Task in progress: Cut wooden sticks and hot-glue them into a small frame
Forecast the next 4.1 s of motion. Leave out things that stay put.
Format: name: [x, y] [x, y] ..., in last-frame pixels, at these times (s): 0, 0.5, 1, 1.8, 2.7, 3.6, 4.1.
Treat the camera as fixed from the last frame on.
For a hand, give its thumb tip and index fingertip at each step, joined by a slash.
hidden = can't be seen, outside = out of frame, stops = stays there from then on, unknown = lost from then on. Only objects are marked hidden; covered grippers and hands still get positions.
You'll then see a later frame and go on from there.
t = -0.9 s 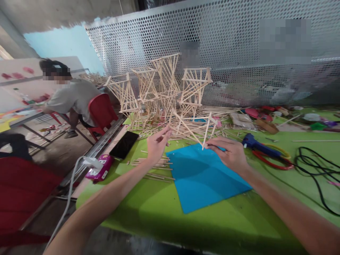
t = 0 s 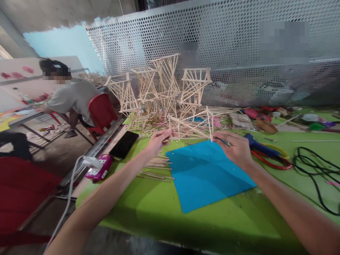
small wooden stick frame: [191, 126] [191, 127] [192, 129] [191, 132] [192, 134] [191, 127] [191, 128]
right hand: [215, 140]/[211, 137] [213, 142]/[208, 139] [211, 145]/[205, 143] [207, 148]/[202, 146] [206, 151]/[198, 150] [215, 141]/[208, 137] [217, 142]/[209, 137]

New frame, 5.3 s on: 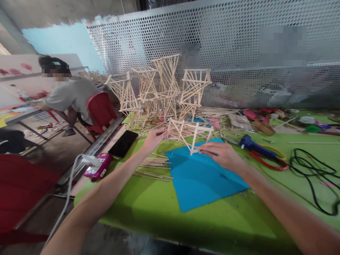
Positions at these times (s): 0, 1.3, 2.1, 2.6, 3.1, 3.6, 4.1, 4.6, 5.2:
left hand: [170, 132]/[171, 136] [167, 129]/[168, 133] [168, 130]/[169, 133] [169, 132]/[168, 137] [172, 134]/[169, 139] [169, 130]/[171, 135] [169, 130]/[170, 124] stops
right hand: [204, 152]/[196, 149] [205, 152]/[198, 150] [201, 155]/[195, 152] [201, 156]/[195, 153] [211, 145]/[203, 141] [210, 146]/[204, 143] [206, 149]/[202, 147] [208, 148]/[203, 145] [209, 148]/[203, 144]

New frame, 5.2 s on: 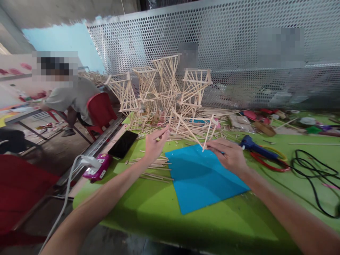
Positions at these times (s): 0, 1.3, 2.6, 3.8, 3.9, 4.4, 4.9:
small wooden stick frame: [192, 130] [189, 131] [190, 128] [186, 139] [187, 139] [192, 138] [193, 138]
left hand: [168, 132]/[170, 127] [170, 132]/[170, 123] [173, 134]/[171, 125] [171, 136]/[177, 121] [173, 138]/[177, 121] [179, 148]/[180, 133] [180, 150]/[180, 144]
right hand: [210, 149]/[203, 145] [202, 152]/[201, 149] [206, 142]/[204, 144] [205, 146]/[207, 131] [206, 148]/[209, 130] [212, 143]/[206, 134] [212, 144]/[206, 136]

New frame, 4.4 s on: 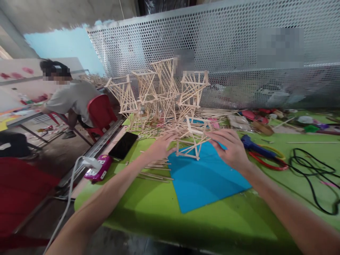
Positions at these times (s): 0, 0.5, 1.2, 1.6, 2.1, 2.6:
small wooden stick frame: [191, 138] [192, 138] [197, 138] [198, 145] [193, 144] [192, 143]
left hand: [178, 148]/[179, 133] [179, 150]/[180, 145] [179, 148]/[182, 148] [180, 153]/[184, 154] [178, 152]/[181, 152] [180, 156]/[182, 144]
right hand: [211, 142]/[204, 134] [210, 144]/[204, 136] [217, 140]/[211, 134] [217, 145]/[212, 140] [213, 144]/[205, 140] [208, 144]/[205, 137]

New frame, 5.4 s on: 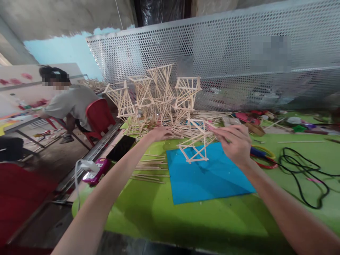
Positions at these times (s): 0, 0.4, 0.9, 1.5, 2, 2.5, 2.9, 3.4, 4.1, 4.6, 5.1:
small wooden stick frame: [197, 141] [218, 130] [202, 141] [190, 145] [186, 146] [186, 146] [186, 146] [192, 142] [175, 155] [175, 156] [179, 147]
left hand: [169, 137]/[172, 135] [166, 124]/[165, 125] [175, 137]/[177, 132] [178, 158]/[179, 154] [179, 160]/[179, 160] [179, 160]/[180, 159] [179, 160]/[179, 160] [174, 146]/[177, 139] [146, 137]/[155, 136] [144, 139]/[155, 138] [152, 135]/[158, 128]
right hand: [216, 135]/[212, 130] [241, 121]/[241, 118] [223, 131]/[221, 126] [205, 145]/[202, 138] [201, 148]/[197, 144] [201, 148]/[197, 145] [201, 148]/[197, 145] [213, 137]/[212, 135] [200, 162]/[201, 162] [198, 166]/[201, 169] [203, 153]/[204, 155]

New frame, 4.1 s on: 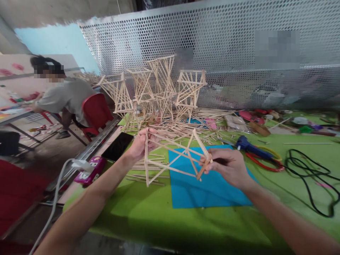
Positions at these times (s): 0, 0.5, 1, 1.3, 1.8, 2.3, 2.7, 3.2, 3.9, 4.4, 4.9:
small wooden stick frame: [177, 157] [176, 158] [181, 147] [187, 132] [185, 136] [194, 140] [198, 138] [199, 137] [195, 142] [194, 144] [194, 141]
left hand: [144, 135]/[155, 135] [142, 138]/[154, 137] [151, 134]/[158, 125] [157, 126]/[162, 126] [166, 134]/[170, 129] [167, 138]/[171, 131] [155, 154]/[154, 153] [161, 145]/[161, 146] [187, 157]/[179, 153] [190, 157]/[178, 151] [187, 161]/[181, 142]
right hand: [205, 166]/[205, 166] [203, 170]/[205, 173] [207, 155]/[208, 157] [208, 147]/[208, 147] [207, 145]/[208, 138] [202, 148]/[202, 151] [203, 146]/[203, 149] [207, 142]/[205, 147] [211, 145]/[212, 149] [194, 154]/[195, 148] [196, 147]/[195, 147]

